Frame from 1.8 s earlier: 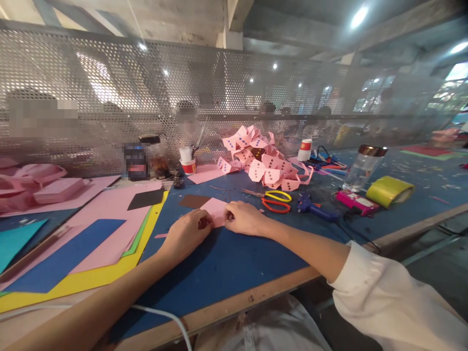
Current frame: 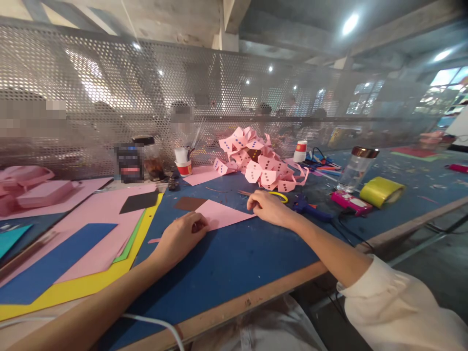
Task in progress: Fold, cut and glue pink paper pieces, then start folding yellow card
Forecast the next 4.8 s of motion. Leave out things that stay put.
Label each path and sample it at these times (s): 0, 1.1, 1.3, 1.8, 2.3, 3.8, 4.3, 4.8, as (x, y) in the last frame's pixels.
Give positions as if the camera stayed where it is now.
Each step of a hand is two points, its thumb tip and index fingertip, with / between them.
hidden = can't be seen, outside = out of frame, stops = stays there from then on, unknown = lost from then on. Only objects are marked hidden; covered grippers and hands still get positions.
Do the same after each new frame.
left hand: (206, 226)/(205, 228) (192, 232)/(191, 234) (186, 234)/(186, 237) (171, 236)/(169, 238) (177, 237)/(174, 238) unknown
right hand: (257, 207)/(250, 211) (236, 223)/(233, 224) (236, 222)/(233, 224) (236, 223)/(233, 225) (235, 223)/(233, 225) (233, 224)/(233, 225) stops

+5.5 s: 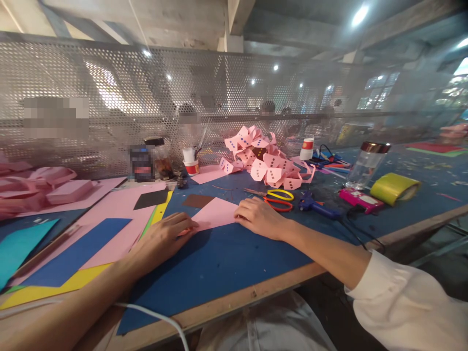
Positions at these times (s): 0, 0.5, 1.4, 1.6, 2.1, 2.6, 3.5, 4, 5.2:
left hand: (194, 230)/(199, 229) (196, 230)/(198, 228) (195, 230)/(196, 233) (195, 230)/(196, 234) (196, 227)/(194, 229) (195, 227)/(191, 230) (186, 228)/(182, 231) (184, 229)/(191, 230) (212, 224)/(212, 226)

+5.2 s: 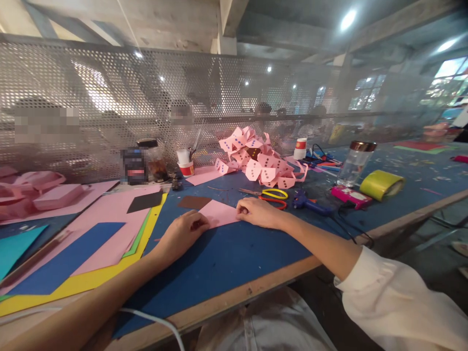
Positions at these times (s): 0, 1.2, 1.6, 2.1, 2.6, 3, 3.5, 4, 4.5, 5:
left hand: (207, 225)/(207, 227) (207, 225)/(213, 226) (207, 225)/(213, 226) (208, 225)/(216, 223) stops
right hand: (238, 217)/(240, 216) (249, 212)/(248, 215) (252, 212)/(250, 215) (253, 214)/(251, 216) (239, 213)/(235, 216) (222, 222)/(223, 222) (219, 223)/(222, 222) (232, 220)/(232, 220) (243, 218)/(242, 218) (252, 215)/(250, 216)

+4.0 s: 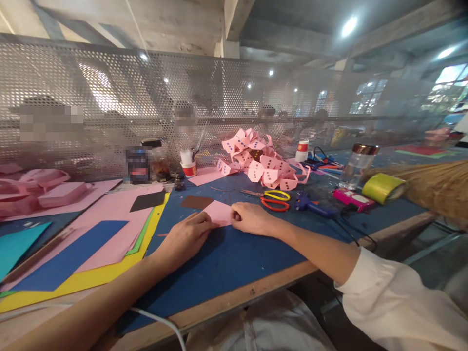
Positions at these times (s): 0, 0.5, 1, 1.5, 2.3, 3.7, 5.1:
left hand: (210, 228)/(220, 227) (210, 228)/(222, 226) (209, 227)/(220, 226) (209, 228)/(219, 227) (212, 226)/(218, 226) (209, 226)/(207, 228) (188, 231)/(189, 232)
right hand: (235, 220)/(234, 220) (245, 218)/(245, 218) (255, 215)/(252, 216) (261, 215)/(258, 216) (242, 219)/(241, 219) stops

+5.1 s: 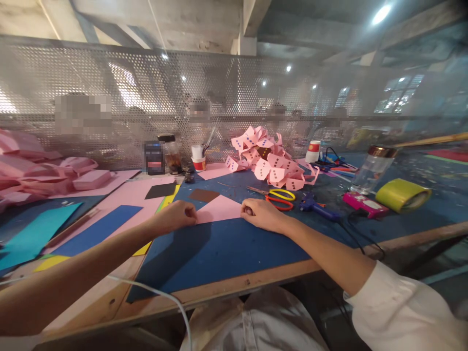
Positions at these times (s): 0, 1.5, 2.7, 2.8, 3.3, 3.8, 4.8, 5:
left hand: (194, 220)/(194, 222) (217, 216)/(218, 220) (216, 217)/(218, 218) (217, 217)/(218, 219) (216, 220)/(215, 224) (211, 219)/(211, 223) (210, 217)/(208, 221) (210, 218)/(205, 220)

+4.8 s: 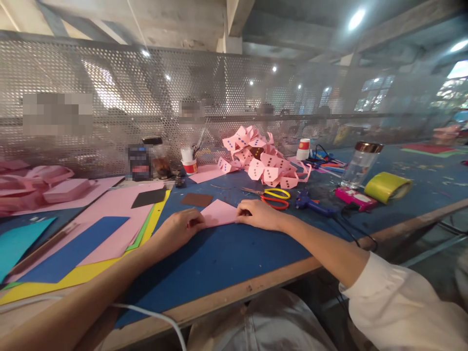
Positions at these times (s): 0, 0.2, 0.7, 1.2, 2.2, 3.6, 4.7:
left hand: (205, 223)/(203, 227) (205, 223)/(200, 226) (200, 225)/(193, 228) (196, 225)/(190, 226) (187, 225)/(194, 226) (203, 225)/(208, 227) (203, 225)/(206, 228)
right hand: (236, 221)/(239, 220) (235, 219)/(239, 220) (236, 218)/(240, 218) (236, 218)/(242, 217) (238, 217)/(240, 217) (251, 205)/(246, 207) (239, 220)/(239, 221)

